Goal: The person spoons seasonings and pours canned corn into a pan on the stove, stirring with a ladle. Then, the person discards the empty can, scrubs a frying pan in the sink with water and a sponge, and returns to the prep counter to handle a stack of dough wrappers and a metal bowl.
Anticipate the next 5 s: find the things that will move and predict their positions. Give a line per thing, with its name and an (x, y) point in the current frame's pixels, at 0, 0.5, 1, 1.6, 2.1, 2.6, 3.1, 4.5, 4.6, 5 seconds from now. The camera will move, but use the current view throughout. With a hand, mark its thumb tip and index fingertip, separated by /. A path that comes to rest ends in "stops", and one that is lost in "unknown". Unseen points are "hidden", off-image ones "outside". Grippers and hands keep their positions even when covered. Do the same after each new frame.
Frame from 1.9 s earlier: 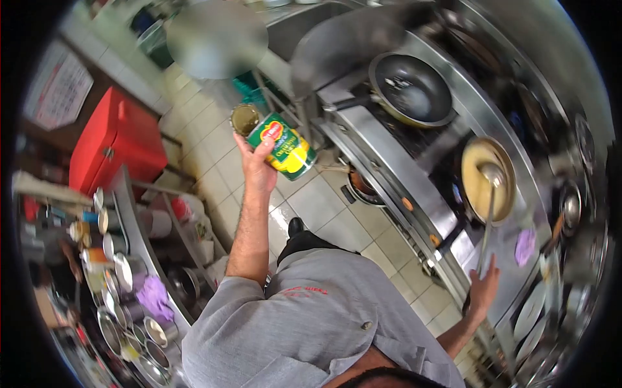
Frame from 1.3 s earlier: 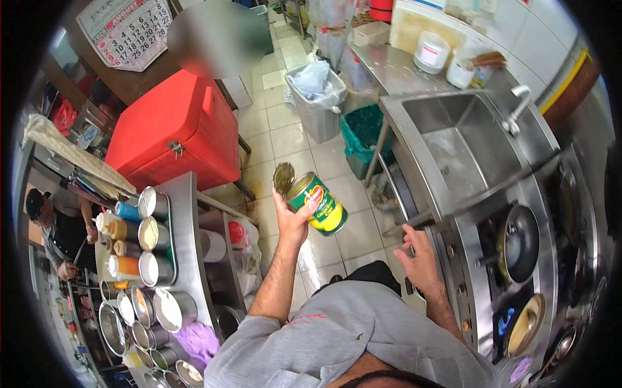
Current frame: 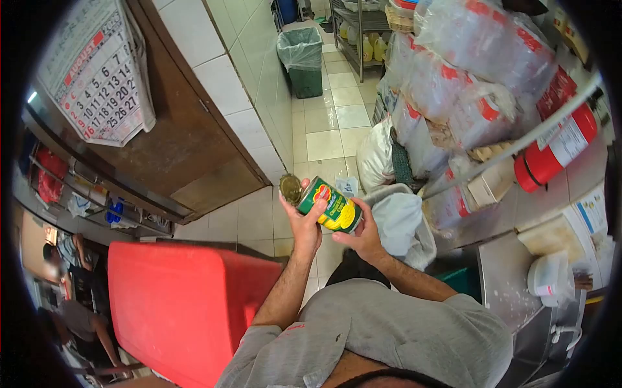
green corn can: (328, 206) (302, 82) (317, 37) (349, 15) (328, 5) (327, 7) outside outside outside outside
left hand: (323, 198)/(291, 180) (296, 76)/(290, 73) (309, 32)/(312, 34) (315, 21)/(315, 23) (312, 14)/(311, 16) (315, 2)/(314, 4) (299, 1)/(298, 3) (282, 12)/(281, 13) stops
right hand: (335, 237)/(350, 199) (307, 95)/(317, 82) (320, 42)/(328, 39) (352, 14)/(353, 16) (333, 3)/(332, 6) (328, 5)/(328, 8) outside outside outside outside

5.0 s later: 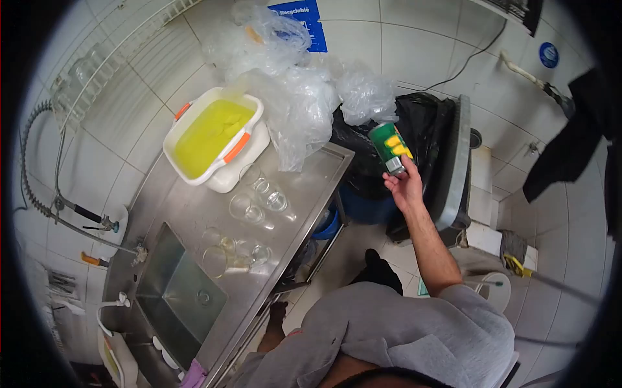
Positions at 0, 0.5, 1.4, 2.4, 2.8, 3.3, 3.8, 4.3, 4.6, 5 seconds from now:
green corn can: (392, 148) (339, 113) (373, 126) (428, 103) (353, 140) (294, 147) (303, 144) (291, 135) (297, 148) hidden
crumpled clear plastic bag: (367, 95) (367, 95) (367, 95) (359, 64) (372, 108) (372, 108) (372, 108) hidden hidden hidden
left hand: (289, 300)/(288, 302) (325, 204)/(311, 195) (286, 32)/(260, 31) (352, 41)/(331, 30) (344, 168)/(330, 155) (326, 325)/(318, 329) (314, 368)/(310, 371) (336, 377)/(335, 381) (349, 377)/(349, 381) outside
right hand: (406, 155)/(399, 157) (358, 115)/(348, 118) (395, 129)/(378, 128) (446, 114)/(427, 107) (368, 146)/(364, 135) (295, 158)/(306, 142) (304, 160)/(318, 139) (292, 151)/(287, 136) (290, 175)/(288, 164) (280, 300)/(273, 292)

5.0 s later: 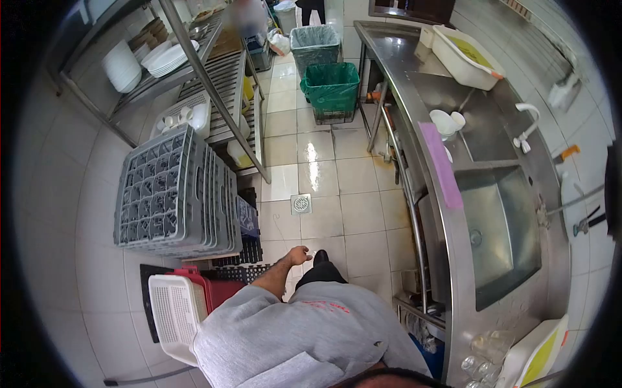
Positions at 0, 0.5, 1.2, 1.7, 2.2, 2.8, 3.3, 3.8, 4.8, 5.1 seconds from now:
left hand: (311, 256)/(306, 248) (278, 181)/(274, 180) (265, 182)/(263, 181) (251, 95)/(250, 98) (251, 84)/(251, 88) (255, 56)/(254, 59) (256, 44)/(256, 47) (271, 31)/(271, 33) outside outside
right hand: (428, 331)/(436, 329) (408, 211)/(411, 209) (291, 68)/(291, 64) (284, 43)/(285, 44) (257, 28)/(258, 28) (267, 19)/(268, 20) (289, 12)/(291, 12) (310, 11)/(312, 12) outside outside

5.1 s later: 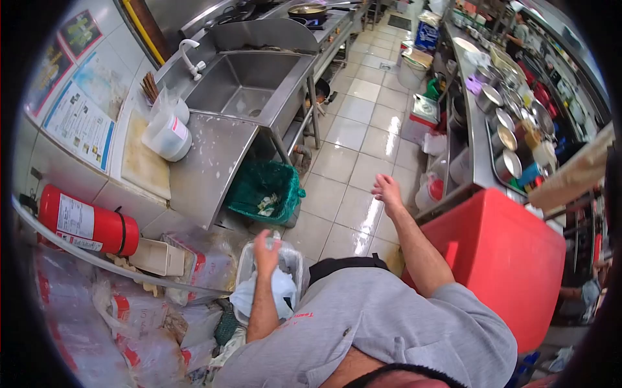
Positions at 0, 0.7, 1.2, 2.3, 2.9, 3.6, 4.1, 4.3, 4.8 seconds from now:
black frying pan: (236, 14) (236, 14) (236, 14) (236, 14) (236, 14) (273, 1) (231, 14) (224, 47) (230, 87)
left hand: (278, 240)/(268, 229) (240, 103)/(224, 106) (237, 77)/(227, 75) (207, 64)/(202, 58) unknown
right hand: (377, 172)/(376, 174) (365, 105)/(366, 108) (346, 72)/(344, 73) (221, 57)/(220, 60) unknown

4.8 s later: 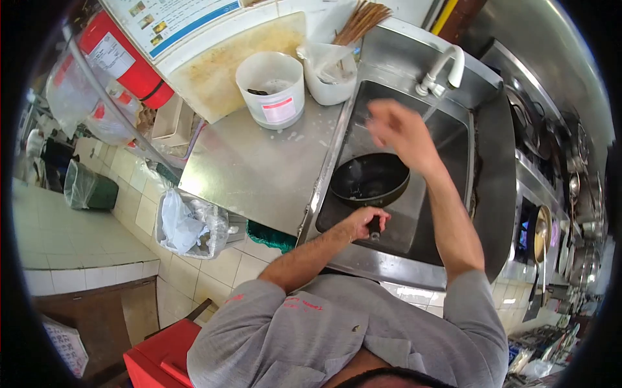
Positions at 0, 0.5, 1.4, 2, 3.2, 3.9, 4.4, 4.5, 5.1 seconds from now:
black frying pan: (370, 179) (397, 171) (376, 168) (377, 169) (408, 171) (393, 170) (391, 171) stops
black scouring sponge: (259, 92) hidden hidden (291, 42) (392, 158) (368, 183) (358, 174) (359, 171) (383, 190)
left hand: (386, 210)/(385, 214) (356, 238)/(353, 226) (354, 231)/(348, 219) (356, 227)/(350, 211) (389, 223)/(385, 213) (374, 221)/(371, 210) (372, 222)/(369, 211) (371, 225)/(368, 215) (369, 213)/(366, 206)
right hand: (371, 130)/(368, 115) (262, 98)/(248, 96) (265, 96)/(255, 93) (292, 38)/(295, 35) (385, 159)/(391, 150) (376, 192)/(372, 180) (367, 179)/(362, 160) (371, 175)/(365, 159) (381, 181)/(374, 171)

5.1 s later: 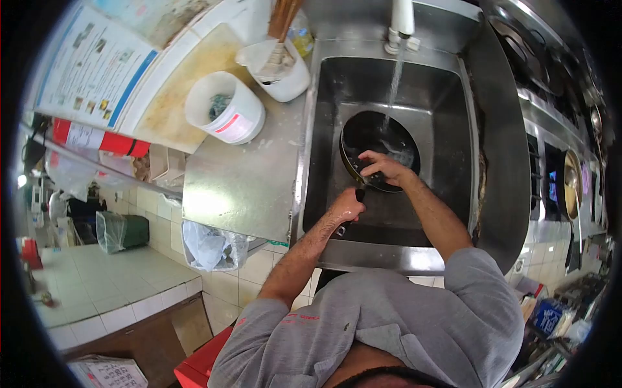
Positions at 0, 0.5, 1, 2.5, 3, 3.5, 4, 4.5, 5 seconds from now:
black frying pan: (380, 151) (368, 153) (419, 101) (389, 117) (402, 134) (400, 122) (335, 137) (341, 143) (497, 191)
black scouring sponge: (374, 173) (219, 104) (219, 104) (219, 104) (219, 104) (219, 104) (219, 104) hidden hidden
left hand: (360, 203)/(357, 195) (358, 196)/(355, 195) (396, 84)/(402, 90) (370, 212)/(363, 203) (375, 217)/(371, 209) (373, 212)/(368, 204) (321, 241)/(313, 232) (321, 252)/(311, 245) (408, 297)/(411, 286)
right hand: (362, 167)/(356, 155) (299, 61)/(294, 60) (386, 56)/(384, 60) (373, 152)/(369, 152) (382, 79)/(377, 75) (399, 61)/(394, 57) (405, 34)/(409, 34) (416, 123)/(416, 117) (459, 307)/(461, 299)

